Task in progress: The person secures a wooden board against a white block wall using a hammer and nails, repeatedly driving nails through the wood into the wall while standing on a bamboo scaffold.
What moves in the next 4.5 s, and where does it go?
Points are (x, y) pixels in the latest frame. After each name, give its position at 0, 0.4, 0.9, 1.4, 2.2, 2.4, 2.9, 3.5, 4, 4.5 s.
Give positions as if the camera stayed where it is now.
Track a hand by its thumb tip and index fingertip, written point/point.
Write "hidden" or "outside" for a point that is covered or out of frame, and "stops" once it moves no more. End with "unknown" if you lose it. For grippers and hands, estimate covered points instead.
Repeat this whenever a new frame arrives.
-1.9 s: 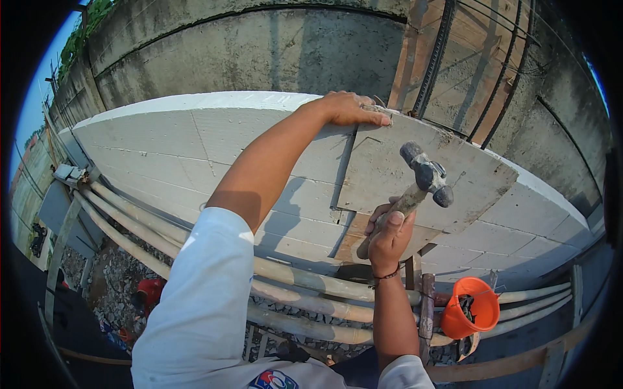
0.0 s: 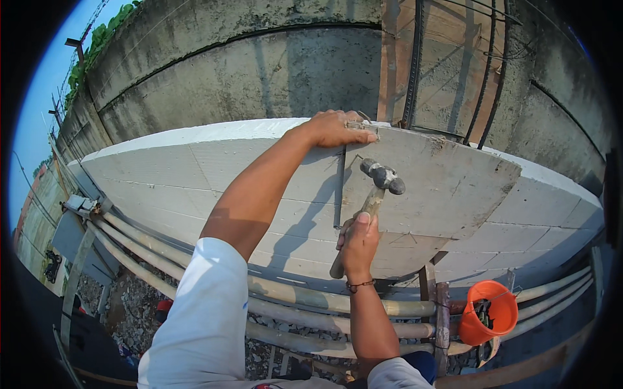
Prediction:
ball-peen hammer with wooden handle: (373, 201) (396, 216) (372, 191) (376, 196) (397, 386) (395, 386) (397, 388) stops
steel nail: hidden hidden hidden hidden hidden (408, 228) (406, 229) (403, 229) (402, 229) (411, 270)
left hand: (373, 140)/(361, 121) (374, 136)/(358, 115) (378, 137)/(365, 120) (378, 139)/(366, 120) (404, 211)/(399, 212) (412, 230)/(414, 240) (406, 227)/(406, 235) (408, 232)/(403, 238) (410, 238)/(403, 241) (411, 275)/(413, 273)
right hand: (369, 216)/(360, 217) (370, 216)/(361, 218) (367, 204)/(362, 210) (370, 211)/(366, 221) outside outside outside stops

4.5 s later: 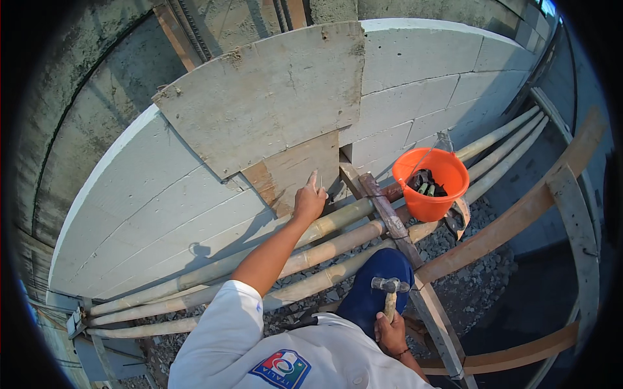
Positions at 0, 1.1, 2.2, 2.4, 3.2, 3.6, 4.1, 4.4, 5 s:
ball-peen hammer with wooden handle: (390, 301) (352, 153) (356, 149) (362, 212) (365, 197) (387, 76) (385, 75) (382, 73) (417, 103)
steel nail: (321, 181) hidden hidden outside (348, 49) (351, 48) stops
left hand: (324, 186)/(325, 182) (357, 23)/(358, 22) (361, 20)/(364, 16) (354, 2)/outside (347, 52)/(347, 48) (348, 50)/(348, 46) (348, 52)/(348, 48) (349, 51)/(347, 51) (355, 39)/(348, 23)
right hand: (377, 312)/(380, 316) (347, 158)/(350, 157) (351, 160)/(352, 168) (362, 216)/(351, 227) (364, 202)/(356, 213) (383, 97)/(378, 99) (373, 85)/(380, 80) (372, 86)/(381, 89) (409, 116)/(405, 124)

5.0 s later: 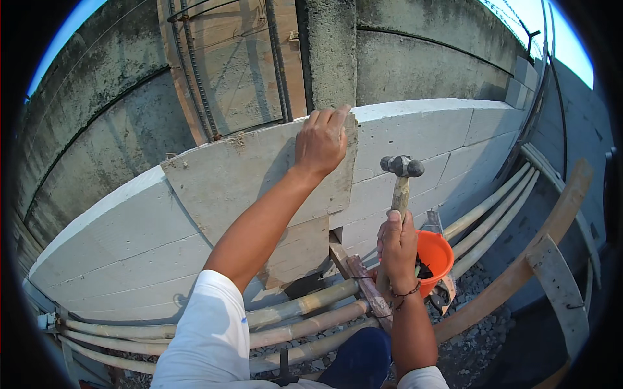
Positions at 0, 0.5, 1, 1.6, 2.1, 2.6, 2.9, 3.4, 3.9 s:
ball-peen hammer with wooden handle: (400, 195) (389, 203) (372, 162) (393, 180) (384, 191) (365, 168) (361, 170) (385, 192) (357, 170)
left hand: (347, 130)/(342, 112) (358, 126)/(349, 114) (356, 123)/(348, 124) (354, 124)/(346, 128) (359, 125)/(352, 126) (357, 126)/(352, 128) (356, 125)/(350, 128) (357, 125)/(352, 127) (353, 128)/(348, 130)
right hand: (391, 209)/(387, 216) (382, 225)/(378, 219) (367, 182)/(372, 172) (371, 199)/(368, 191) (365, 192)/(371, 197) (362, 189)/(369, 193) (355, 186)/(362, 189) (362, 198)/(363, 199) (351, 184)/(358, 191)

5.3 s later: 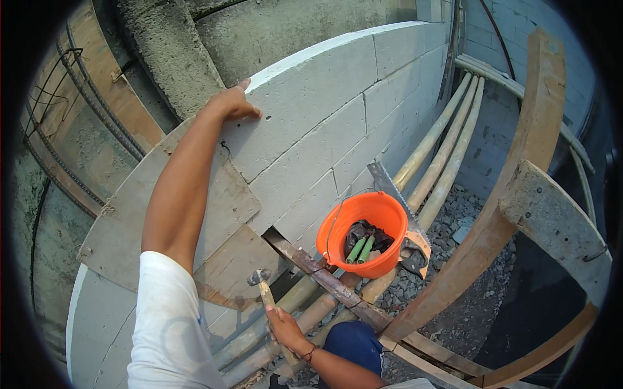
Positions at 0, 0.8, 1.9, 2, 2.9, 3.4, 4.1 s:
ball-peen hammer with wooden handle: (267, 296) (275, 298) (270, 305) (271, 305) (266, 309) (270, 310) (295, 312)
left hand: (255, 113)/(243, 76) (258, 112)/(244, 77) (262, 103)/(250, 80) (267, 105)/(254, 82) (272, 98)/(242, 73) (272, 100)/(243, 77) (211, 285)/(212, 262)
right hand: (268, 304)/(268, 317) (265, 316)/(273, 314) (265, 323)/(271, 321) (266, 323)/(272, 320) (258, 326)/(262, 323) (262, 326)/(267, 323) (289, 329)/(294, 326)

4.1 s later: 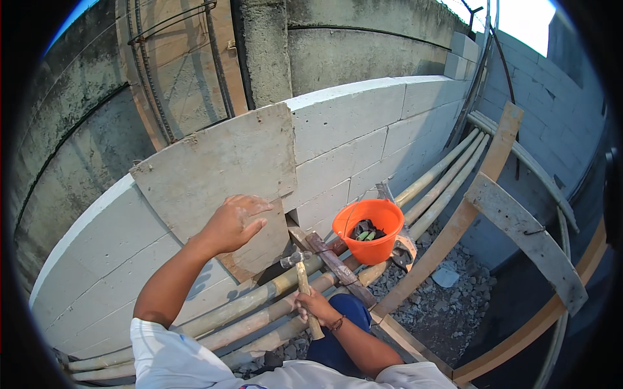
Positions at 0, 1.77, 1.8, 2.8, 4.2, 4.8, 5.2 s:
ball-peen hammer with wooden handle: (303, 280) (332, 310) (332, 310) (330, 312) (327, 334) stops
left hand: (264, 223)/(269, 207) (175, 179)/(171, 164) (192, 200)/(190, 184) (261, 238)/(256, 223) (363, 226)/(367, 228) (354, 242)/(352, 243) (355, 241)/(358, 241)
right hand: (295, 293)/(298, 293) (325, 323)/(331, 323) (325, 323)/(330, 323) (324, 327)/(329, 326) (326, 346)/(330, 345) (327, 350)/(328, 348) (328, 351)/(330, 347)

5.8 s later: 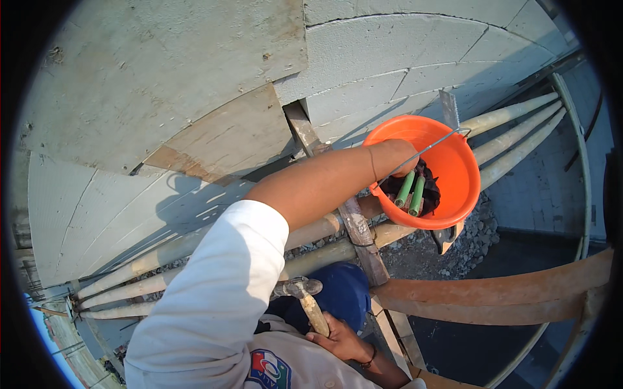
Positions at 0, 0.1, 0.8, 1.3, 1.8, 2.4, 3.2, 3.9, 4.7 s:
ball-peen hammer with wooden handle: (311, 309) (318, 307) (327, 290) hidden hidden hidden (344, 270) (327, 293) (323, 294)
steel nail: hidden hidden (290, 131) (220, 235) (193, 286) (195, 280) (174, 212) (194, 149) (201, 126)
left hand: (394, 169)/(397, 167) (401, 169)/(402, 168) (306, 136)/(306, 139) (195, 276)/(199, 280) (188, 285)/(194, 279) (191, 280)/(198, 275) (174, 214)/(177, 206) (197, 144)/(196, 139) (203, 134)/(201, 132)
right hand: (308, 333)/(313, 322) (311, 332)/(316, 322) (317, 310)/(324, 303) (319, 281)/(321, 282) (327, 269)/(328, 270) (335, 264)/(335, 266) (336, 282)/(336, 281) (315, 311)/(324, 309) (310, 312)/(318, 309)

